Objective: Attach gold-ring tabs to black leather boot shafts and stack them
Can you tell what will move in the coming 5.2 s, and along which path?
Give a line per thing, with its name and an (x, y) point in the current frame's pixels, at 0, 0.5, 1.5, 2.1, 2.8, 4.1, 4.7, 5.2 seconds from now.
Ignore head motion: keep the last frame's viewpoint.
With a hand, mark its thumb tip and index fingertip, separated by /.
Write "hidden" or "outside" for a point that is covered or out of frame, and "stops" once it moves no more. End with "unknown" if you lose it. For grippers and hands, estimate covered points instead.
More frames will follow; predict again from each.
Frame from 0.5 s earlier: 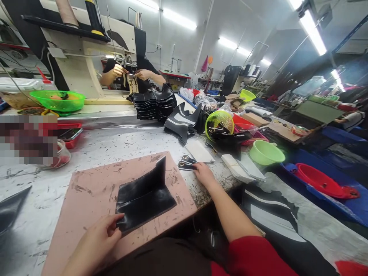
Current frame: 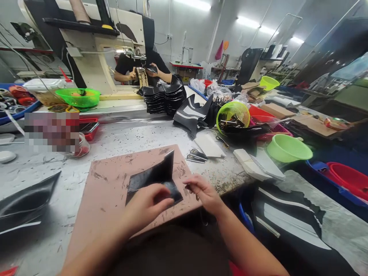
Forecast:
black tab with gold ring: (189, 186) (178, 201) (186, 219) (161, 206) (163, 204) (161, 198) (164, 201) (164, 201)
black leather boot shaft panel: hidden hidden hidden hidden hidden hidden (254, 128) (285, 134)
left hand: (169, 199)/(168, 198) (178, 206)/(181, 209) (179, 214)/(179, 212) (165, 200)/(165, 200) (166, 199)/(167, 200) (161, 200)/(160, 197) (134, 213)/(139, 201) (147, 212)/(150, 198)
right hand: (192, 184)/(185, 182) (181, 201)/(177, 205) (194, 231)/(190, 222) (199, 182)/(198, 182) (195, 197)/(192, 195) (220, 154)/(214, 149) (234, 140)/(230, 135) (297, 130)/(299, 129)

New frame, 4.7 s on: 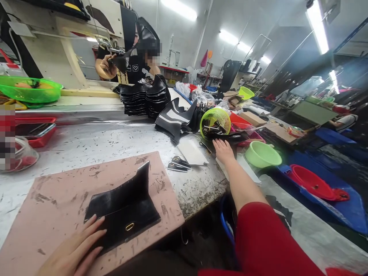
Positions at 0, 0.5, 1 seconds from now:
black leather boot shaft panel: (235, 138) (262, 146) outside
left hand: (94, 252)/(103, 232) (109, 251)/(117, 228) outside/(101, 273)
right hand: (217, 149)/(213, 143) (273, 143)/(274, 141) outside

